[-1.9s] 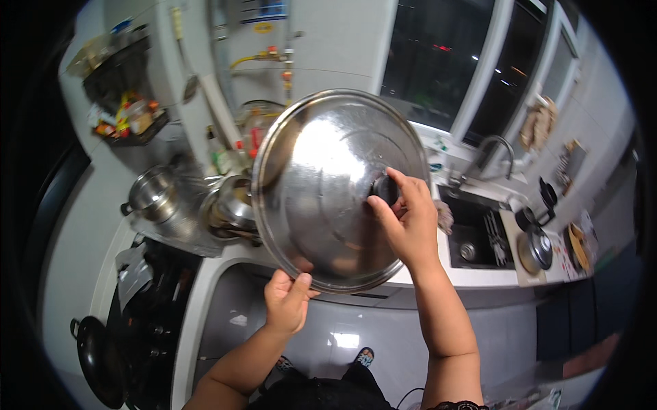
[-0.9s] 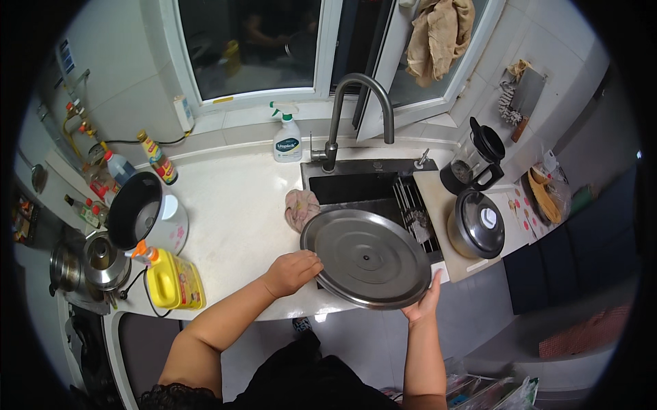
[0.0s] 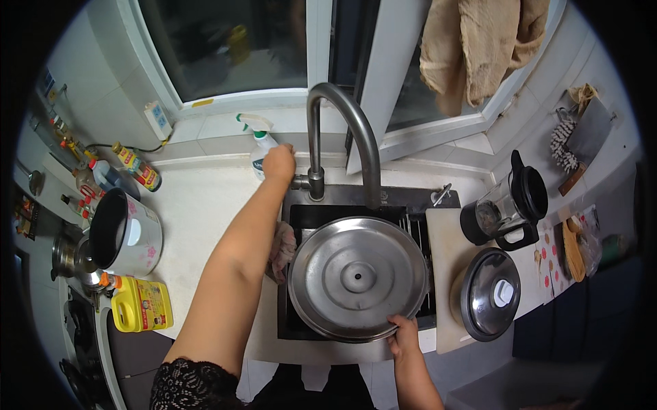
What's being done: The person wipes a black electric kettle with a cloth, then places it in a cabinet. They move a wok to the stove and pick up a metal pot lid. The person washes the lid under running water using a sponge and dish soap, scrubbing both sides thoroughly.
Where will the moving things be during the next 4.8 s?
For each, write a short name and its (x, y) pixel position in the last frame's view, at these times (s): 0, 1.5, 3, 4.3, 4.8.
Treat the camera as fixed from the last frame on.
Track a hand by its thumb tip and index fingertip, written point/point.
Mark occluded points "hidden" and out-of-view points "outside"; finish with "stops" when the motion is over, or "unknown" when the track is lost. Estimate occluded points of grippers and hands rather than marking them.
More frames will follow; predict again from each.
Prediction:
large steel pot lid: (358, 278) (336, 263) (333, 284) (346, 289) (329, 280)
steel wool scrubber: (419, 267) (419, 267) (331, 281) (332, 246) (336, 274)
left hand: (292, 149)/(290, 147) (291, 286)/(290, 281) (296, 304)/(297, 300) (306, 307)/(307, 304) (292, 303)/(293, 301)
right hand: (389, 317)/(397, 306) (392, 287)/(391, 284) (347, 283)/(348, 274) (334, 245)/(336, 245) (349, 272)/(342, 266)

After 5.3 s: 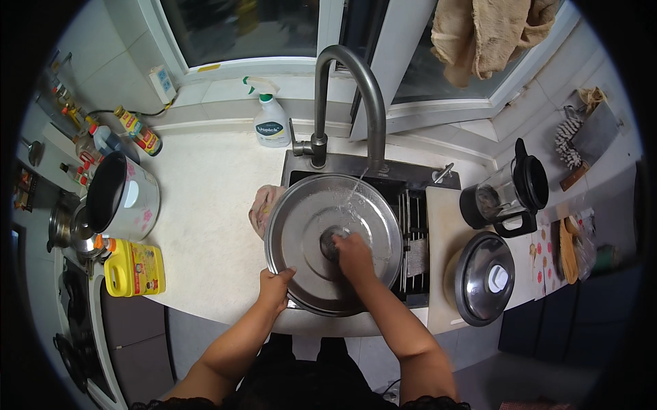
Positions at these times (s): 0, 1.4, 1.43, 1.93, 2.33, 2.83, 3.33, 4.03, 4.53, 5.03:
large steel pot lid: (333, 244) (327, 252) (325, 250) (349, 232) (323, 244) (304, 240) (306, 234) (298, 237) (308, 239) (312, 228)
steel wool scrubber: (330, 244) (318, 227) (317, 229) (358, 241) (327, 252) (311, 214) (316, 222) (323, 232) (343, 246) (355, 248)
left hand: (293, 270)/(295, 265) (289, 276)/(292, 273) (288, 274)/(290, 272) (308, 255)/(310, 250) (290, 264)/(292, 262) (270, 260)/(274, 259) (268, 256)/(273, 253) (260, 267)/(263, 262) (271, 274)/(273, 269) (279, 272)/(283, 280)
right hand: (338, 243)/(338, 239) (326, 226)/(326, 224) (326, 228)/(325, 226) (368, 244)/(363, 239) (336, 255)/(333, 250) (318, 212)/(314, 202) (299, 148)/(298, 128) (331, 241)/(319, 228) (354, 245)/(347, 232) (360, 248)/(358, 236)

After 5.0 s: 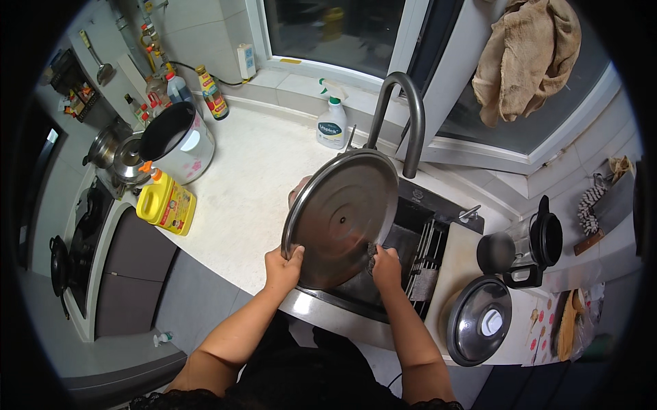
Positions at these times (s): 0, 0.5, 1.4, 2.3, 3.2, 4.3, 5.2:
large steel pot lid: (341, 219) (285, 221) (264, 215) (249, 213) stops
steel wool scrubber: (372, 253) (354, 237) (308, 230) (300, 219) (266, 209) (229, 191) (211, 198)
yellow dish soap jug with orange pump: (165, 204) (165, 204) (165, 204) (167, 197) (191, 204) (179, 207) (181, 206)
left hand: (300, 248)/(300, 256) (254, 250)/(257, 245) (237, 240)/(239, 237) (167, 187)/(153, 167) (182, 201)/(188, 167) (182, 188)/(188, 178) (186, 187)/(190, 178)
right hand: (376, 257)/(378, 246) (354, 236)/(357, 224) (308, 234)/(313, 224) (302, 218)/(306, 212) (271, 207)/(271, 200) (230, 197)/(233, 182) (213, 199)/(214, 189)

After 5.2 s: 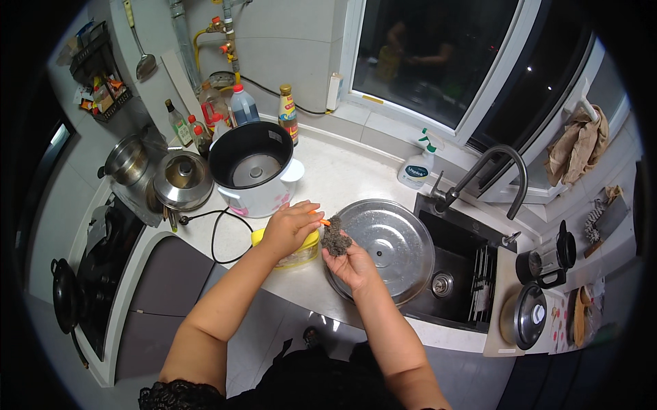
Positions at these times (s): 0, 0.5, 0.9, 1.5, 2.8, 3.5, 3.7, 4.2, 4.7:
large steel pot lid: (379, 252) (379, 252) (388, 251) (387, 245) (464, 283) (479, 290) (480, 292) (476, 296) (473, 294)
steel wool scrubber: (335, 238) (393, 251) (375, 258) (373, 247) (445, 285) (454, 255) (430, 257) (458, 252) (460, 247)
left hand: (316, 226)/(321, 216) (331, 282)/(324, 276) (349, 279)/(347, 274) (347, 278)/(347, 269) (411, 300)/(410, 296) (426, 306)/(424, 303) (425, 307)/(425, 303) (418, 308)/(419, 304) (417, 307)/(417, 303)
right hand: (339, 239)/(335, 227) (397, 249)/(394, 243) (381, 260)/(382, 249) (378, 249)/(376, 237) (448, 285)/(445, 280) (451, 252)/(448, 257) (443, 252)/(442, 254) (458, 255)/(455, 247) (460, 250)/(456, 245)

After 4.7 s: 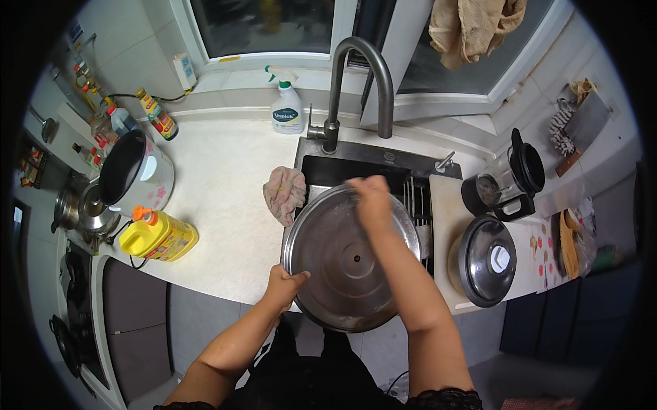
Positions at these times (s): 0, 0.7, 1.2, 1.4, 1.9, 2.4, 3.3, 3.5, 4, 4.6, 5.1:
large steel pot lid: (352, 257) (352, 252) (356, 253) (336, 241) (326, 241) (335, 220) (306, 228) (293, 226) (268, 226) stops
steel wool scrubber: (354, 189) (326, 196) (339, 187) (391, 194) (370, 187) (356, 212) (335, 252) (320, 251) (318, 220) (306, 222) (309, 193)
left hand: (306, 275)/(309, 269) (310, 270)/(312, 267) (311, 270)/(313, 264) (293, 267)/(294, 259) (279, 270)/(279, 261) (297, 246)/(295, 241) (283, 266)/(281, 260) (271, 266)/(269, 261) (245, 266)/(243, 261) (248, 270)/(246, 264) (247, 271)/(244, 266)
right hand: (355, 193)/(347, 187) (333, 197)/(328, 195) (341, 193)/(335, 190) (398, 196)/(392, 186) (378, 187)/(372, 177) (358, 206)/(352, 201) (337, 251)/(337, 247) (321, 255)/(321, 250) (315, 219)/(321, 223) (308, 223)/(307, 217) (314, 202)/(312, 196)

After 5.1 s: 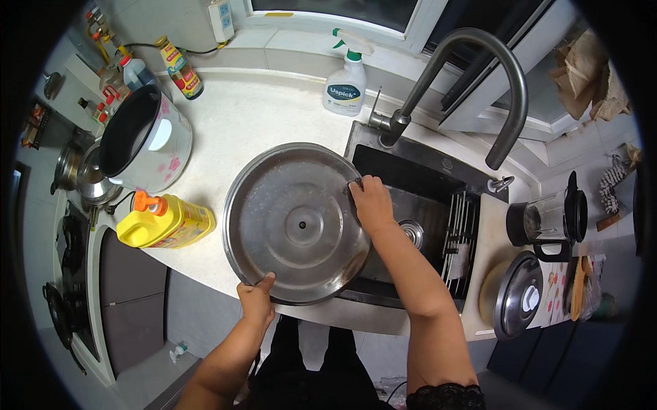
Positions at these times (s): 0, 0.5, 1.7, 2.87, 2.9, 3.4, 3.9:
steel wool scrubber: (354, 190) (361, 218) (337, 196) (261, 206) (269, 199) (293, 182) (322, 153)
right hand: (359, 202)/(357, 193) (361, 220)/(360, 213) (338, 192)/(338, 188) (263, 210)/(266, 213) (262, 212)/(265, 214) (295, 186)/(294, 183) (324, 156)/(327, 146)

